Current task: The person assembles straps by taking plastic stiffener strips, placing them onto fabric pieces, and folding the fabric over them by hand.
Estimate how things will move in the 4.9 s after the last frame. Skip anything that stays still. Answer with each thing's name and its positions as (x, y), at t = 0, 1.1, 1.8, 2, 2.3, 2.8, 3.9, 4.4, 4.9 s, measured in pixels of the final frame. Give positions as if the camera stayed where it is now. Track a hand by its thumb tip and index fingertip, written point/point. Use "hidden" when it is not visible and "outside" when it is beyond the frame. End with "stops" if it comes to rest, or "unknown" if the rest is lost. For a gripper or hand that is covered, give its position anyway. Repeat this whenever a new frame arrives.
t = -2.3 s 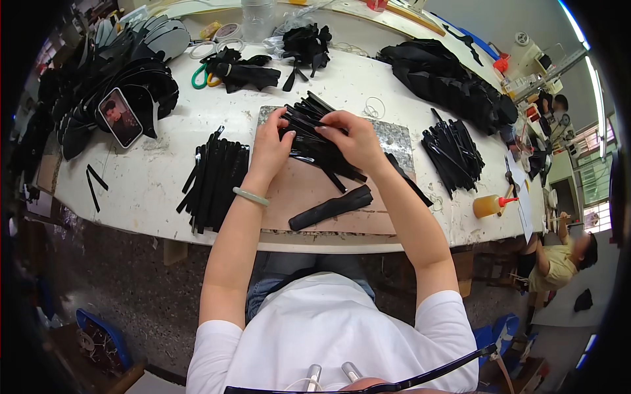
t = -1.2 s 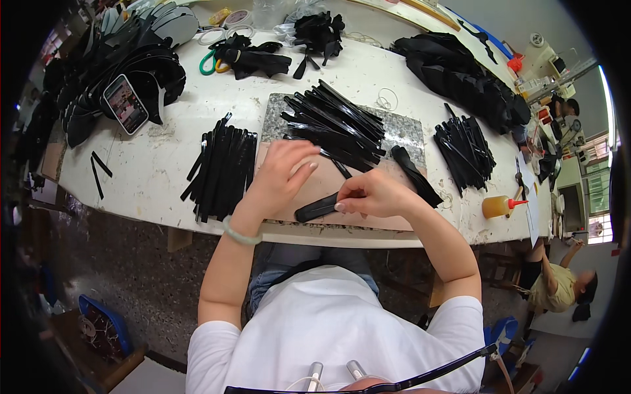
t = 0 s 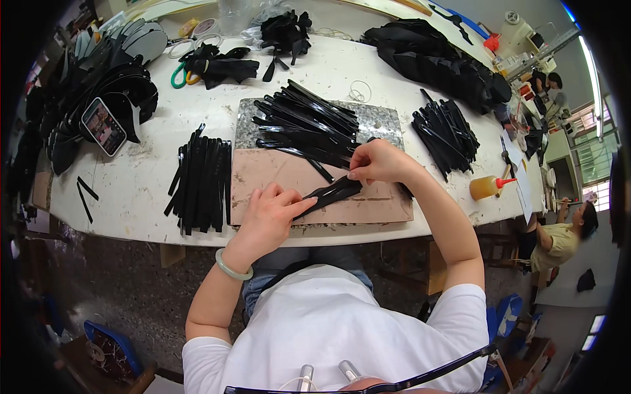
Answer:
black fabric piece: (328, 196) (346, 202) (367, 232) (368, 235) (365, 240) (364, 243) hidden hidden hidden
glossy black plastic strip: (329, 190) (333, 192) (341, 228) (342, 232) (339, 236) (337, 240) hidden hidden hidden
left hand: (290, 215)/(312, 203) (316, 209)/(310, 201) (332, 242)/(333, 235) (333, 245)/(339, 241) (331, 250)/(340, 239) (326, 255)/(336, 241) (289, 217)/(293, 204) (287, 200)/(284, 179) (282, 114)/(272, 97)
right hand: (353, 177)/(357, 173) (371, 194)/(375, 184) (356, 228)/(358, 221) (355, 230)/(357, 223) (353, 231)/(353, 223) (347, 243)/(337, 221) (316, 129)/(316, 119) (301, 120)/(301, 112) (297, 115)/(295, 110)

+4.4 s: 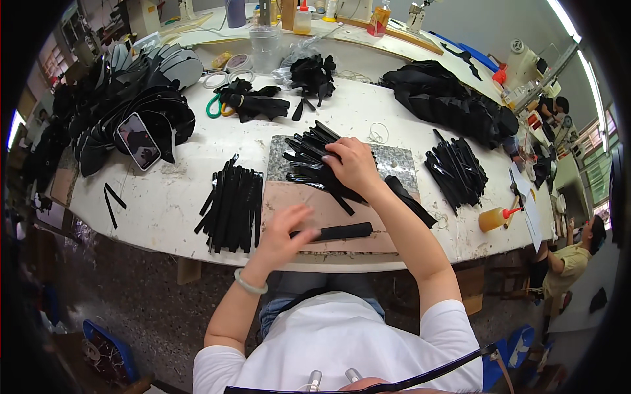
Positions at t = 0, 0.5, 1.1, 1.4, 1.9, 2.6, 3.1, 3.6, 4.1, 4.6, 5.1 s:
glossy black plastic strip: hidden hidden hidden (348, 141) (394, 150) (321, 233) (322, 231) (342, 228) (341, 228) (329, 234) (327, 232)
left hand: (313, 230)/(311, 211) (310, 153)/(302, 136) (317, 151)/(310, 143) (314, 153)/(305, 139) (337, 169)/(338, 150) (293, 216)/(294, 207) (302, 234)/(304, 228) (307, 245)/(329, 236) (316, 238)/(320, 227) stops
right hand: (327, 159)/(327, 152) (324, 155)/(323, 150) (337, 150)/(336, 144) (351, 149)/(350, 144) (399, 147)/(399, 139) (326, 236)/(330, 235) (331, 231)/(335, 231) (366, 227)/(368, 228) (359, 230)/(366, 219) (340, 238)/(340, 227) (340, 236)/(341, 229)

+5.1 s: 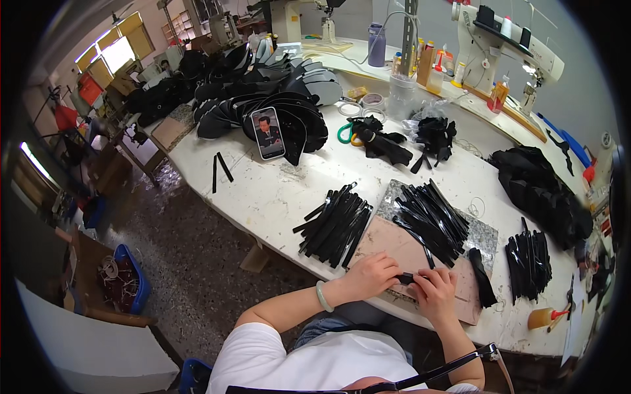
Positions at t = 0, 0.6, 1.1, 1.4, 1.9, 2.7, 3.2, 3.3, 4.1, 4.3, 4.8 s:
black fabric piece: (405, 279) (407, 280) (408, 281) (411, 276) (513, 252) hidden hidden hidden hidden hidden hidden
glossy black plastic strip: (405, 278) (407, 280) (407, 281) (407, 277) (512, 252) hidden hidden hidden hidden hidden hidden
glossy black plastic strip: hidden hidden hidden hidden hidden hidden hidden hidden (444, 277) (413, 272) (400, 277)
glossy black plastic strip: hidden hidden hidden hidden hidden hidden hidden hidden (400, 253) (344, 269) (368, 265)
left hand: (395, 283)/(399, 274) (394, 288)/(399, 278) (394, 289)/(400, 274) (396, 285)/(403, 273) (384, 284)/(391, 269) (386, 287)/(394, 271) (422, 212)/(417, 183) (423, 212)/(420, 182) (394, 240)/(394, 231) (354, 244)/(359, 235) (379, 270)/(377, 261)
right hand: (414, 286)/(418, 280) (413, 289)/(418, 283) (414, 290)/(421, 283) (417, 289)/(424, 283) (514, 270)/(516, 267) (430, 217)/(431, 214) (431, 221)/(433, 220) (432, 222)/(434, 221) (446, 252)/(442, 246) (424, 280)/(421, 275) (409, 281)/(412, 282)

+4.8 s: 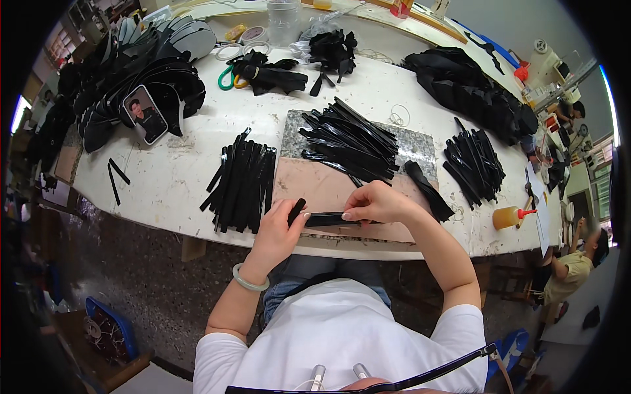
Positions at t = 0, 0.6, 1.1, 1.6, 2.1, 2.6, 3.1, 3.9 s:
black fabric piece: (331, 221) (354, 220) (353, 214) (333, 221) (424, 153) hidden hidden hidden
glossy black plastic strip: (333, 215) (355, 214) (353, 209) (333, 219) (424, 152) hidden hidden hidden
glossy black plastic strip: (292, 215) (261, 234) (266, 234) (265, 244) (269, 228) (330, 217) (339, 214) (354, 210)
black fabric piece: hidden hidden hidden hidden (339, 221) (339, 221) (339, 221) (354, 215)
left hand: (306, 216)/(301, 206) (310, 224)/(323, 215) (314, 225)/(335, 217) (324, 227)/(325, 214) (269, 200)/(281, 189) (314, 200)/(322, 191) (299, 214)/(300, 203) (312, 222)/(330, 216)
right hand: (345, 217)/(349, 216) (380, 215)/(383, 214) (374, 210)/(378, 202) (350, 220)/(350, 215) (442, 164)/(442, 162) (349, 234)/(345, 201) (347, 216)/(354, 218) (381, 211)/(385, 211)

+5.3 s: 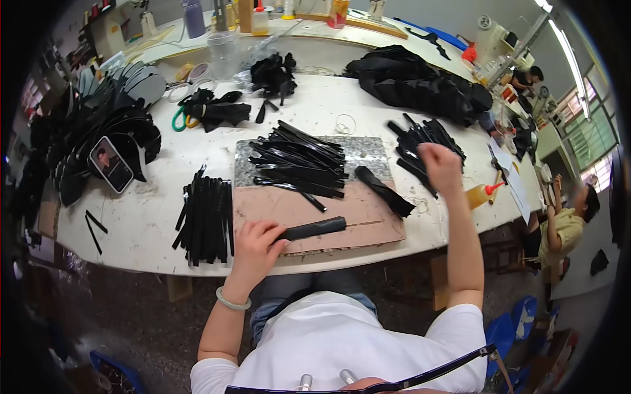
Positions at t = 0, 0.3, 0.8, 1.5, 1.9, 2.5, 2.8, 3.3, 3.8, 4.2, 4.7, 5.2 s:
glossy black plastic strip: hidden hidden hidden (300, 170) (293, 172) (365, 173) (306, 228) (288, 233) (313, 227) (310, 223) (307, 232) (302, 227)
left hand: (286, 242)/(282, 230) (284, 245)/(284, 235) (287, 199)/(286, 182) (294, 176)/(291, 165) (293, 180)/(288, 167) (272, 186)/(254, 169) (258, 207)/(245, 190) (269, 237)/(268, 233) (281, 249)/(302, 238) (289, 246)/(301, 232) (301, 242)/(299, 229) (296, 237)/(293, 222)
right hand: (413, 158)/(412, 155) (331, 176)/(332, 167) (290, 167)/(289, 164) (308, 180)/(307, 169) (301, 181)/(299, 172) (370, 180)/(364, 171) (319, 229)/(321, 226) (299, 235)/(304, 233) (338, 226)/(342, 225) (331, 224)/(346, 217) (317, 238)/(310, 227) (313, 234)/(305, 222)

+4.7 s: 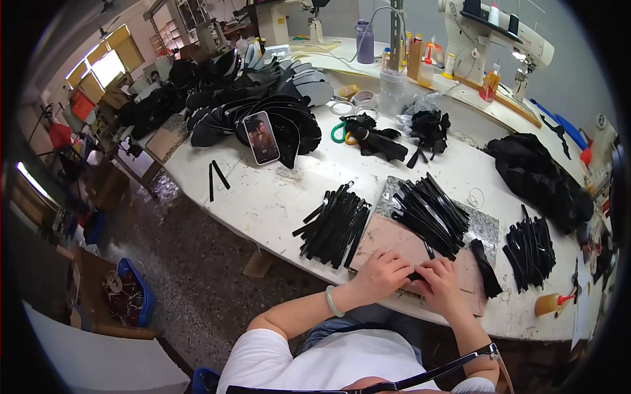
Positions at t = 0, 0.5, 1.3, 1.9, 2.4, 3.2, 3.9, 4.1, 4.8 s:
black fabric piece: (415, 275) (412, 269) (423, 271) (518, 239) hidden hidden hidden hidden hidden
glossy black plastic strip: (415, 275) (412, 269) (417, 272) (515, 240) hidden hidden hidden hidden hidden
glossy black plastic strip: hidden hidden hidden hidden hidden (450, 280) (406, 284) (390, 300) (405, 270)
pair of black plastic strips: hidden hidden hidden hidden (415, 215) (439, 257) (399, 267) (405, 242) (416, 240)
left hand: (406, 280)/(411, 269) (403, 275)/(407, 262) (406, 276)/(408, 266) (394, 274)/(399, 263) (404, 219)/(406, 193) (431, 256)/(437, 248) (404, 285)/(407, 270) (391, 288)/(393, 273) (381, 272)/(380, 255)
right hand: (419, 284)/(419, 272) (417, 278)/(417, 265) (426, 282)/(429, 274) (505, 245)/(511, 235) (419, 221)/(421, 212) (441, 265)/(445, 253) (408, 276)/(407, 266) (411, 251)/(409, 244) (410, 277)/(411, 269)

